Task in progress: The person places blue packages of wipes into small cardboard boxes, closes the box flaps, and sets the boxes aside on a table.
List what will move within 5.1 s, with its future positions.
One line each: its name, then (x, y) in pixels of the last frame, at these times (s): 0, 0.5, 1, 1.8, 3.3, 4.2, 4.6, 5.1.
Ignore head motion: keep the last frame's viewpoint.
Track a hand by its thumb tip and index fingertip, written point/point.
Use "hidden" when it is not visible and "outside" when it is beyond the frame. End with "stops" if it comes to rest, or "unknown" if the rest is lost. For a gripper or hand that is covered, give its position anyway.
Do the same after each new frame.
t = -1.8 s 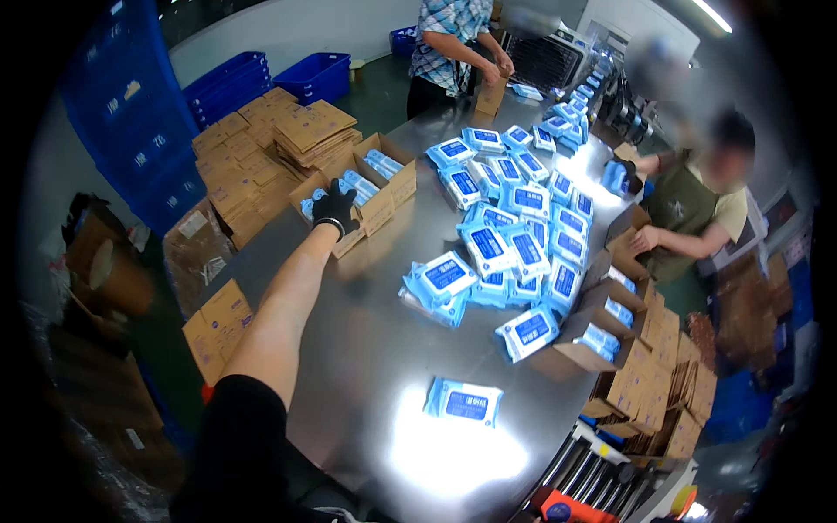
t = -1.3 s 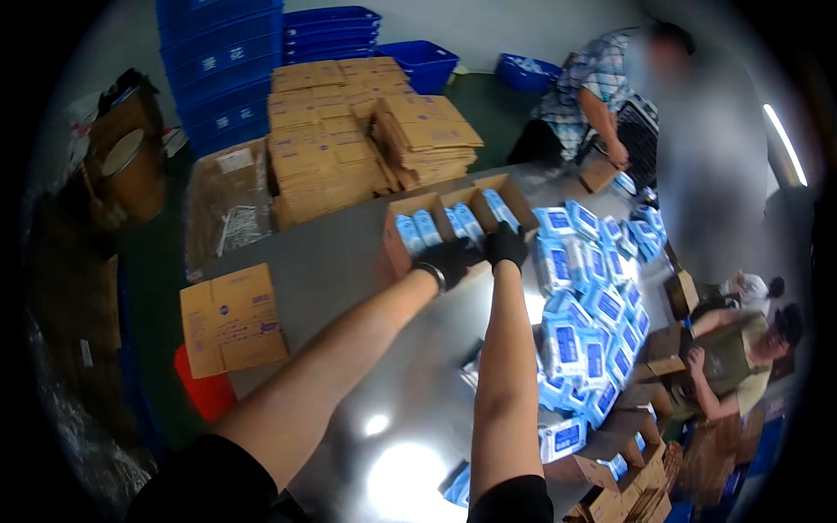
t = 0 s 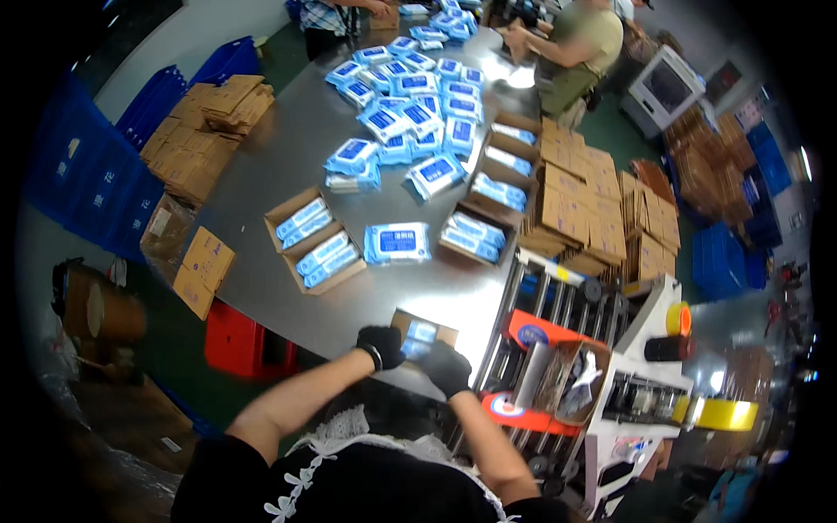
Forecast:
small cardboard box of wipes: (328, 263) (328, 263) (328, 263) (378, 324) (499, 366) hidden hidden hidden
small cardboard box of wipes: (301, 222) (301, 222) (301, 222) (301, 222) (413, 335) (421, 339) (477, 358) (506, 366)
small cardboard box of wipes: (473, 237) (473, 237) (473, 237) (473, 237) (473, 237) (473, 237) (475, 234) (397, 335)
left hand: (398, 356)/(387, 343) (398, 350)/(393, 341) (382, 340)/(379, 329) (361, 344)/(351, 328) (387, 354)/(387, 348) (393, 322)/(397, 303) (444, 249)/(436, 245) (366, 357)/(358, 347)
right hand: (419, 357)/(429, 353) (395, 309)/(407, 295) (395, 334)/(410, 313) (387, 357)/(407, 327) (464, 357)/(480, 345) (388, 337)/(408, 314) (437, 361)/(458, 337) (410, 378)/(422, 352)

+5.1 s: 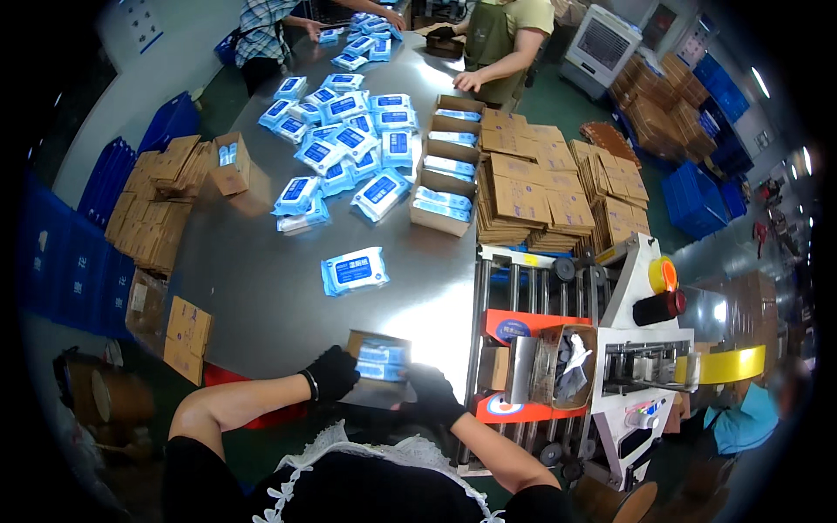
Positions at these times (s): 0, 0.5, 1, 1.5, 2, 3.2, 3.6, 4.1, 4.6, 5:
small cardboard box of wipes: (379, 362) (381, 350) (441, 364) (481, 363) hidden hidden hidden hidden hidden hidden
small cardboard box of wipes: (442, 209) (442, 209) (442, 209) (429, 264) (373, 376) (470, 354) (489, 361) hidden hidden hidden
small cardboard box of wipes: (449, 169) (449, 169) (449, 169) (449, 169) (449, 169) (451, 178) (415, 276) (365, 370) (395, 382) (483, 366)
left hand: (357, 387)/(348, 380) (375, 359)/(359, 341) (420, 246)/(419, 214) (397, 285)/(390, 282) (362, 401)/(361, 392) (417, 188)/(412, 184) (386, 303)/(377, 300) (363, 398)/(359, 382) (378, 376)/(374, 368) (428, 247)/(426, 220)
right hand: (403, 400)/(409, 373) (374, 342)/(381, 326) (408, 368)/(424, 344) (452, 364)/(469, 344) (376, 405)/(386, 375) (419, 370)/(430, 343) (458, 371)/(473, 349) (373, 390)/(373, 373) (359, 373)/(374, 349) (443, 364)/(457, 343)

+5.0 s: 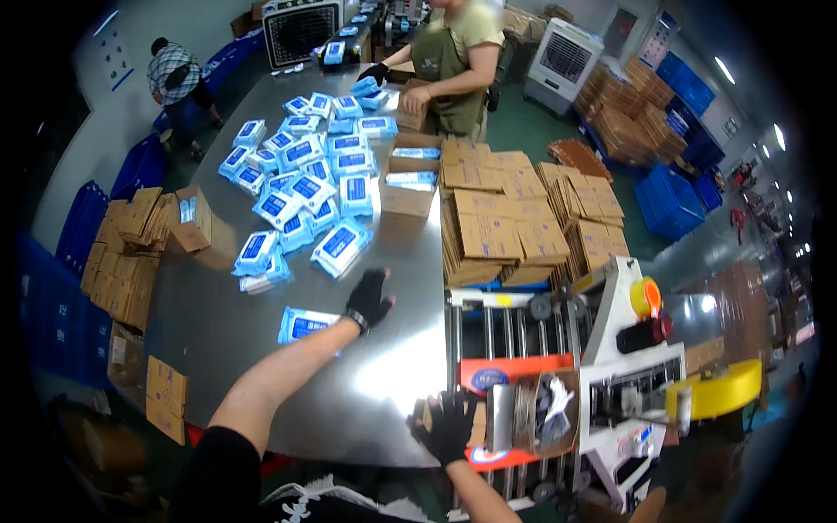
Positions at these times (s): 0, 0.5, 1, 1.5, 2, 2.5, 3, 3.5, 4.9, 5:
small cardboard box of wipes: (455, 424) (480, 416) hidden hidden hidden hidden hidden hidden hidden hidden
small cardboard box of wipes: (409, 190) (410, 208) (356, 414) (386, 418) (453, 416) hidden hidden hidden hidden hidden
printed folding cardboard box: (166, 399) (166, 399) (166, 399) (166, 399) (166, 399) (177, 404) (193, 391) (246, 392) (261, 388) (262, 392)
left hand: (388, 301)/(382, 273) (389, 228)/(383, 228) (349, 448)/(346, 437) (380, 419)/(380, 405) (373, 438)/(368, 409) (165, 415)/(148, 412) (175, 400)/(162, 399) (239, 388)/(241, 371) (233, 392)/(242, 388) (241, 391)/(244, 385)
right hand: (416, 421)/(428, 398) (445, 419)/(461, 394) (360, 442)/(361, 419) (345, 425)/(354, 400) (433, 418)/(435, 405) (276, 439)/(269, 430) (212, 420)/(213, 419) (231, 402)/(241, 388) (229, 406)/(239, 399) (228, 415)/(232, 408)

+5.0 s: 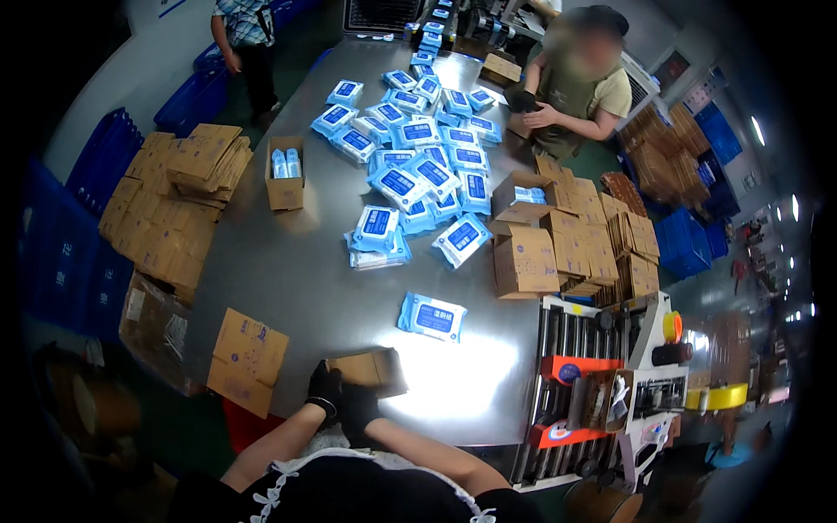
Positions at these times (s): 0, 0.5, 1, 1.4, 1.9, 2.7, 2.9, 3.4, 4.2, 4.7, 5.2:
printed folding cardboard box: (365, 373) (367, 379) (373, 380) (379, 378) (391, 382) (437, 380) (461, 383) (551, 402) hidden hidden hidden
printed folding cardboard box: (247, 361) (247, 361) (247, 361) (247, 361) (247, 361) (247, 361) (247, 361) (247, 361) (312, 358) (334, 381) (354, 366)
blue pack of wipes: (432, 318) (423, 323) (469, 246) (453, 298) (387, 382) (412, 376) hidden hidden hidden hidden hidden
blue pack of wipes: (462, 239) (462, 239) (468, 229) (435, 281) (382, 376) hidden hidden hidden hidden hidden hidden
left hand: (340, 371)/(338, 364) (333, 379)/(329, 368) (337, 371)/(334, 361) (348, 370)/(342, 358) (380, 365)/(380, 364) (408, 376)/(399, 359) (425, 371)/(416, 361) (473, 397)/(471, 389) (325, 375)/(314, 361) (339, 378)/(326, 340) (320, 358)/(323, 349)
right hand: (335, 399)/(337, 390) (423, 314)/(424, 301) (463, 222)/(473, 225) (451, 297)/(458, 277) (395, 401)/(390, 369) (409, 387)/(410, 375) (427, 361)/(438, 344) (530, 407)/(540, 390) (316, 392)/(330, 371) (357, 381)/(366, 352) (385, 361)/(394, 335)

